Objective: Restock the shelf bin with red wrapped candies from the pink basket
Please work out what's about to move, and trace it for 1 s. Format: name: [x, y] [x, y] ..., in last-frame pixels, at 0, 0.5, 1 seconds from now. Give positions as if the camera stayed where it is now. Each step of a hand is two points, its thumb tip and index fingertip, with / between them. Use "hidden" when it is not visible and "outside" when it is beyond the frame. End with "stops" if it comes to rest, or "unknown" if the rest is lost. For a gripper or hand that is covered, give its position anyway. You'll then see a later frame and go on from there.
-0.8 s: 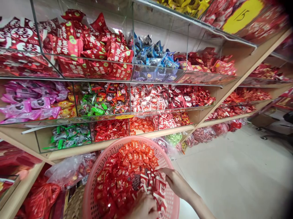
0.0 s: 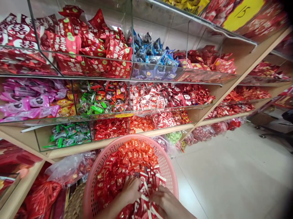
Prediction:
left hand: [139, 194]/[141, 190] [149, 180]/[146, 175] [146, 176]/[146, 176]
right hand: [158, 206]/[150, 208] [176, 183]/[168, 179] [159, 186]/[152, 183]

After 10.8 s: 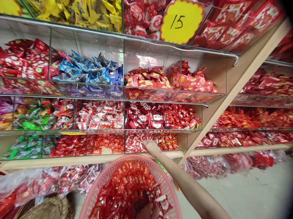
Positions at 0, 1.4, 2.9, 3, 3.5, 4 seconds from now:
pink plastic basket: [131, 195] [135, 201] [135, 201] [135, 202] [134, 203] [133, 205]
left hand: [158, 208]/[158, 211] [98, 185]/[98, 179] [100, 184]/[99, 178] stops
right hand: [147, 146]/[144, 145] [141, 181]/[140, 180] unknown

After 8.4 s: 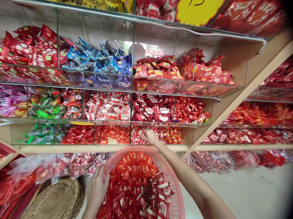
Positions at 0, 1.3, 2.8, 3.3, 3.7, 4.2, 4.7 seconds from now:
right hand: [141, 136]/[142, 134] [145, 145]/[145, 145] [152, 188]/[150, 184] [147, 186]/[149, 184] [146, 170]/[149, 168] [144, 146]/[145, 145] [148, 183]/[145, 184]

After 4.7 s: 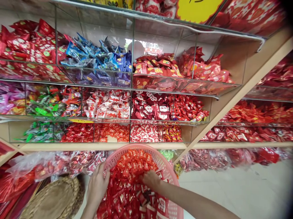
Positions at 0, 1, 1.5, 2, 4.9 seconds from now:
right hand: [147, 180]/[144, 181] [139, 152]/[138, 159] [147, 138]/[151, 138] [146, 140]/[149, 138] unknown

